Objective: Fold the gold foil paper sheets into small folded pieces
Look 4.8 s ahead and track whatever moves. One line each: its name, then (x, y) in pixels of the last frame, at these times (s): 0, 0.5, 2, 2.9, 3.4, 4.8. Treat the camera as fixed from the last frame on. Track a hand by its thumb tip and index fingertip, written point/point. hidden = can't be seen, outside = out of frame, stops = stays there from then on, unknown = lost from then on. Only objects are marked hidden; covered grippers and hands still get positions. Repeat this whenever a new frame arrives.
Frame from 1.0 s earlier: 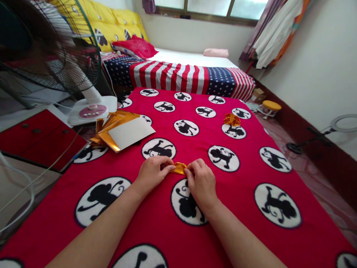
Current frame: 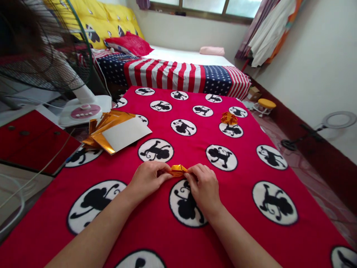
small folded gold foil piece: (178, 170) (179, 171) (174, 166) (178, 166) (177, 165) (177, 161)
left hand: (170, 175)/(171, 175) (172, 172)/(170, 172) (171, 166)/(173, 165) (172, 167)/(173, 163) (171, 166)/(171, 162) (170, 162)/(170, 163)
right hand: (187, 173)/(188, 177) (188, 170)/(189, 171) (179, 167)/(178, 171) (183, 165)/(182, 166) (184, 165)/(183, 166) (180, 166)/(181, 165)

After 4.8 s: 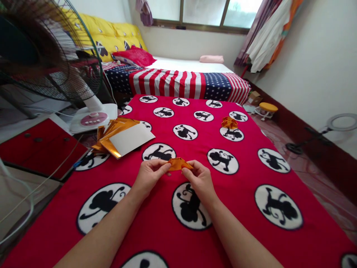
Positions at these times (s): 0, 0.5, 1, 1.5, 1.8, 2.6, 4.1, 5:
small folded gold foil piece: (179, 164) (179, 165) (177, 168) (178, 171) (178, 169) (184, 169) (180, 165) (183, 149)
left hand: (173, 165)/(172, 166) (175, 168)/(171, 170) (176, 169)/(174, 168) (180, 176)/(172, 185) (177, 170)/(170, 182) (179, 176)/(181, 162) (174, 166)/(177, 163) (182, 152)/(181, 144)
right hand: (182, 168)/(183, 168) (187, 165)/(186, 168) (183, 169)/(183, 169) (185, 167)/(183, 171) (185, 167)/(183, 170) (190, 165)/(192, 164) (187, 168)/(184, 165) (188, 152)/(187, 146)

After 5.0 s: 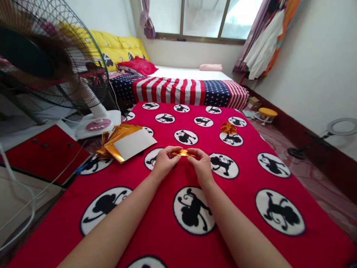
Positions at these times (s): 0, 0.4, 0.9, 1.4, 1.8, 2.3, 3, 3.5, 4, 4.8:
left hand: (182, 156)/(182, 149) (181, 155)/(180, 148) (177, 156)/(182, 149) (174, 157)/(179, 150) (174, 157)/(174, 160) (174, 156)/(173, 160) (175, 157)/(174, 160) (176, 156)/(174, 160) (176, 158)/(174, 161) (178, 153)/(175, 162)
right hand: (188, 156)/(187, 150) (186, 155)/(186, 152) (188, 158)/(185, 153) (189, 158)/(186, 156) (192, 157)/(189, 154) (192, 156)/(188, 157) (191, 156)/(188, 158) (191, 156)/(188, 159) stops

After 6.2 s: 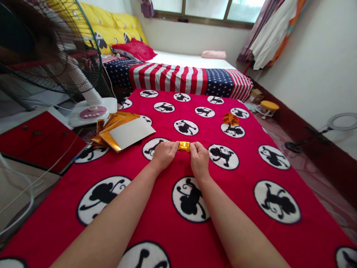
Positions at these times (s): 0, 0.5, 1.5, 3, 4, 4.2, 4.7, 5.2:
small folded gold foil piece: (184, 146) (182, 145) (185, 144) (198, 137) (233, 122) stops
left hand: (178, 142)/(176, 155) (175, 140)/(174, 149) (177, 140)/(173, 149) (186, 152)/(182, 138) (180, 142)/(180, 138) (180, 141)/(180, 139) (179, 140)/(179, 138) (148, 138)/(141, 125)
right hand: (192, 144)/(190, 152) (190, 144)/(187, 150) (193, 142)/(190, 143) (199, 141)/(200, 139) (240, 124)/(240, 123) (239, 127)/(240, 123) (230, 126)/(231, 122) (193, 143)/(193, 138)

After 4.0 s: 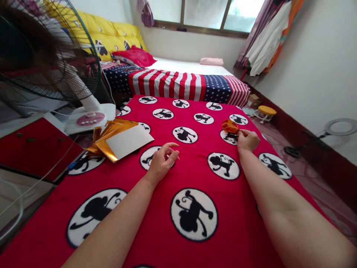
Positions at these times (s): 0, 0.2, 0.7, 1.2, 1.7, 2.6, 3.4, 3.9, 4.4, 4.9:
white-backed gold foil sheet: (129, 141) (129, 141) (129, 141) (129, 140) (132, 141) (132, 140) (149, 126) (171, 142) (182, 143) (192, 137)
white-backed gold foil sheet: hidden hidden hidden hidden hidden hidden hidden hidden (172, 153) (167, 143)
left hand: (179, 152)/(179, 147) (179, 151)/(179, 148) (178, 149)/(178, 147) (146, 147)/(139, 134) (143, 149)/(141, 142) (142, 144)/(140, 144) (147, 133)/(142, 137) (172, 155)/(172, 155) (164, 149)/(156, 133) (160, 147)/(157, 153)
right hand: (240, 132)/(240, 130) (238, 134)/(239, 131) (230, 134)/(230, 130) (193, 153)/(193, 146) (192, 153)/(191, 148) (192, 154)/(190, 148) (191, 152)/(190, 148) (182, 157)/(181, 147) (197, 150)/(194, 148) (206, 147)/(205, 144)

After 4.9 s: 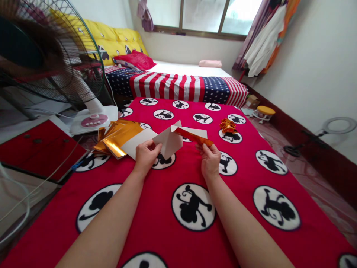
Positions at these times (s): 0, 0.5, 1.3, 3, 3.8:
white-backed gold foil sheet: (191, 135) (188, 133) (187, 135) (185, 135) (181, 158)
white-backed gold foil sheet: (168, 141) (136, 129) (138, 131) hidden hidden
stack of gold foil sheets: (118, 138) (118, 138) (118, 138) (127, 134) (123, 137)
left hand: (162, 145)/(158, 151) (136, 134)/(133, 139) (145, 132)/(149, 138) (120, 136)/(106, 123) (172, 155)/(180, 151)
right hand: (204, 144)/(204, 141) (200, 147)/(199, 140) (199, 147)/(199, 141) (198, 146)/(197, 142) (195, 147)/(193, 149)

